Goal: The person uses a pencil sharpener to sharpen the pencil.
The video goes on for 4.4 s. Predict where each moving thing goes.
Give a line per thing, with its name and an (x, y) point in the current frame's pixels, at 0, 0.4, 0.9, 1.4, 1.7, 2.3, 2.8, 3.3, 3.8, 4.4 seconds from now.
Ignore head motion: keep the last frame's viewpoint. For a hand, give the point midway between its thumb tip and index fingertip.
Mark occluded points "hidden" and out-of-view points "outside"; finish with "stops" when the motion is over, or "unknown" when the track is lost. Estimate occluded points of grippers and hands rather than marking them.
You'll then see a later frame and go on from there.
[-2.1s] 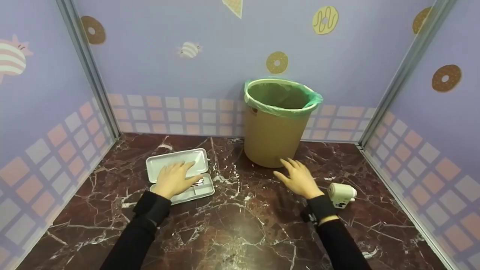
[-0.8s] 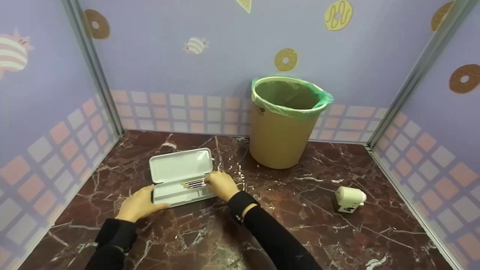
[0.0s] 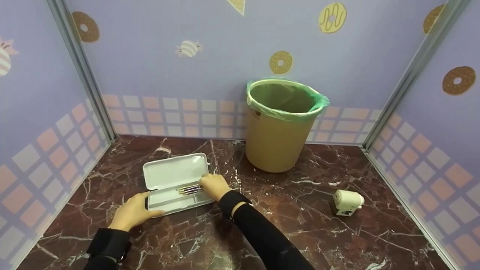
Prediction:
short red pencil: hidden hidden (190, 189) (190, 190) (190, 188) (190, 187) (194, 184) (215, 181) (239, 186) (260, 188)
left hand: (157, 199) (157, 199) (157, 199) (158, 199) (158, 198) (158, 199) (158, 199) (158, 199) (158, 198) (196, 185)
right hand: (202, 184) (201, 183) (202, 183) (200, 183) (201, 185) (202, 183) (205, 181) (221, 183) (242, 188) (259, 197)

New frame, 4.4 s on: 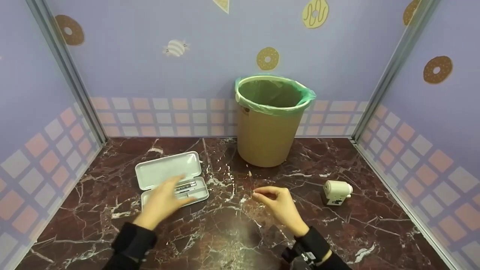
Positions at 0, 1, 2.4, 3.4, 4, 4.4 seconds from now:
short red pencil: (251, 182) (255, 187) (259, 201) (252, 204) stops
left hand: (188, 182) (254, 187) (246, 197) (244, 203) (244, 205) (239, 206)
right hand: (251, 191) (253, 197) (256, 200) (258, 203) (259, 205) (272, 201)

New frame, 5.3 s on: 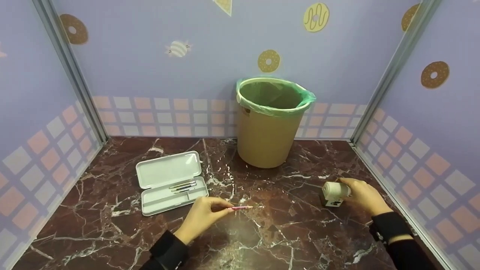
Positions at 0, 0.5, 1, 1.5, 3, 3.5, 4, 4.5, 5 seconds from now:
short red pencil: (241, 208) (239, 208) (239, 207) (239, 208) (240, 216) (239, 219) stops
white hand-crank pencil sharpener: (335, 194) (334, 194) (330, 194) (300, 201) (260, 220) (255, 224) stops
left hand: (231, 206) (229, 207) (228, 206) (229, 206) (231, 214) (230, 216) stops
right hand: (337, 187) (334, 190) (331, 192) (302, 197) (264, 216) (259, 219) (256, 219) stops

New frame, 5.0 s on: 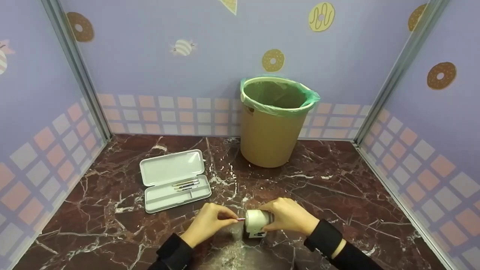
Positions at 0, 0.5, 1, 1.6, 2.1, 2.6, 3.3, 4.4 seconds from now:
left hand: (235, 217) (241, 217) (240, 217) (247, 219) (247, 225) stops
right hand: (257, 219) (257, 218) (257, 219) (253, 220) (248, 221) (250, 218) (261, 226) (265, 238)

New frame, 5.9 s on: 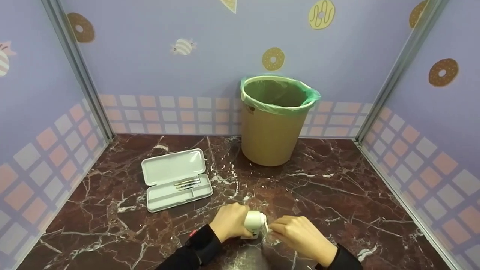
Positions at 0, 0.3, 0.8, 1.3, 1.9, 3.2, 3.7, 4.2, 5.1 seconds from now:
right hand: (268, 229) (268, 223) (267, 214) (266, 208) (266, 202) (264, 218) (264, 228) (265, 234) (270, 237)

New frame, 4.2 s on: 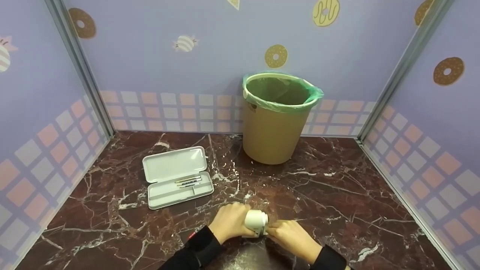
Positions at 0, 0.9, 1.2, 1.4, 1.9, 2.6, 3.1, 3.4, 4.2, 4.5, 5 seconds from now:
right hand: (266, 232) (271, 236) (270, 235) (270, 231) (269, 226) (270, 216) (269, 209) (270, 206) (272, 202) (271, 205) (268, 208)

